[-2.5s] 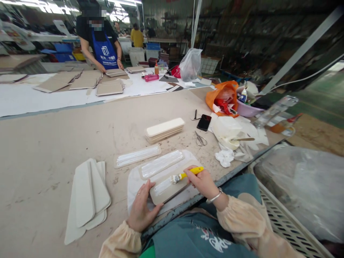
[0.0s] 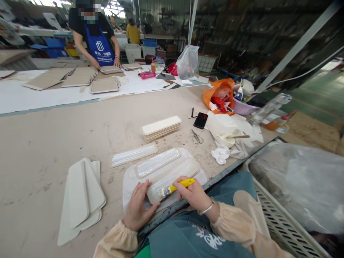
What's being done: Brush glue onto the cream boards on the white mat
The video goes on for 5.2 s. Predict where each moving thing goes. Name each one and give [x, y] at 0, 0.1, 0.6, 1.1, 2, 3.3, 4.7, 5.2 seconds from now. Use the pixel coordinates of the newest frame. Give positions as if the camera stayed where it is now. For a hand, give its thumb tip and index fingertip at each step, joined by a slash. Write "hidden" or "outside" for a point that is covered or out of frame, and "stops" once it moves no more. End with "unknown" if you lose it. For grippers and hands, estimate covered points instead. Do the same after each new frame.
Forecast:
yellow-handled glue brush: [177, 186] [184, 180] [198, 176] [199, 174] [170, 188] hidden [220, 174] [223, 174]
left hand: [156, 201]/[148, 181] [156, 201]/[148, 181] [156, 201]/[149, 181] [156, 201]/[149, 182] [156, 203]/[147, 182] [85, 209]/[77, 207] [81, 211]/[79, 211] [63, 218]/[68, 217]
right hand: [178, 182]/[177, 187] [183, 177]/[182, 182] [197, 177]/[194, 176] [194, 175]/[192, 174] [171, 182]/[171, 188] unknown

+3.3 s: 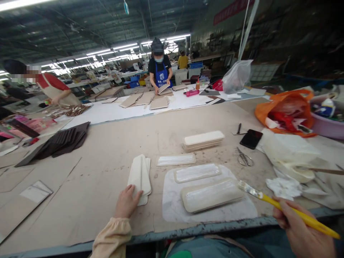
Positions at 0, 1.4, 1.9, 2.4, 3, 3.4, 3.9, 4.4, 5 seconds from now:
yellow-handled glue brush: hidden [279, 209] [284, 210] [277, 200] [261, 194] [247, 183] [244, 183] [243, 184] [241, 185]
cream rounded sheet: [135, 176] [136, 174] [135, 174] [164, 182] [217, 198] [211, 192] [209, 193] stops
left hand: [139, 190]/[135, 187] [137, 190]/[135, 190] [129, 190]/[130, 191] unknown

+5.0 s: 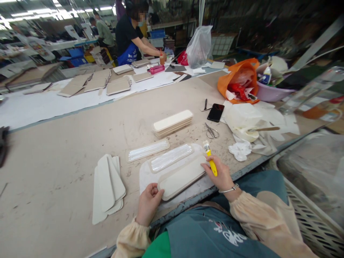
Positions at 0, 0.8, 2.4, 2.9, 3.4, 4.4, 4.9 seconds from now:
yellow-handled glue brush: [210, 159] [207, 161] [233, 155] [240, 146] [237, 140] [186, 175] [209, 156]
wide beige rounded board: [183, 178] [184, 179] [206, 181] [220, 185] [213, 183] [190, 177] [188, 176]
cream rounded sheet: [183, 177] [180, 178] [190, 178] [200, 178] [196, 176] [183, 176] [182, 175]
right hand: [204, 165]/[207, 162] [202, 169]/[201, 168] [222, 160]/[229, 158] [229, 151]/[236, 150] [224, 146]/[232, 145] [185, 187]/[185, 181] [201, 167]/[203, 161]

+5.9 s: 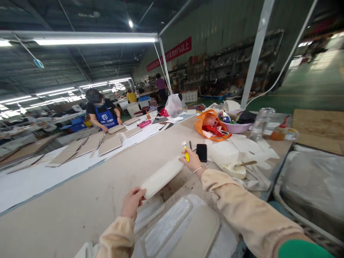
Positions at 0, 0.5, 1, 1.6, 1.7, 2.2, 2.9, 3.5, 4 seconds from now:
yellow-handled glue brush: [186, 152] [181, 152] [203, 186] [215, 197] [216, 200] [217, 208] [212, 217] [210, 217] [189, 191]
cream rounded sheet: outside outside outside outside outside outside outside outside [166, 226]
left hand: [147, 188]/[144, 192] [145, 184]/[140, 183] [142, 256]/[141, 255] outside outside outside outside outside [147, 246]/[144, 242]
right hand: [180, 158]/[184, 154] [177, 158]/[178, 155] [199, 193]/[201, 192] [211, 207]/[211, 202] [213, 208]/[213, 204] [214, 220]/[214, 217] [211, 231]/[212, 227] [202, 226]/[209, 221] [185, 197]/[187, 195]

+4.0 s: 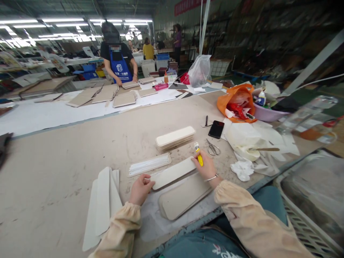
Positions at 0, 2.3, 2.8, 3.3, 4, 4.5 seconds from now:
yellow-handled glue brush: [199, 155] [197, 151] [207, 151] [219, 163] [251, 182] [267, 191]
cream rounded sheet: [174, 173] [179, 166] [173, 172] [178, 167] [200, 177] [207, 183]
narrow beige rounded board: [174, 175] [180, 167] [173, 174] [178, 168] [199, 178] [206, 184]
right hand: [193, 158]/[196, 157] [195, 166]/[192, 156] [198, 158]/[203, 153] [215, 166]/[218, 165] [235, 183]/[247, 181] [251, 193]/[264, 194]

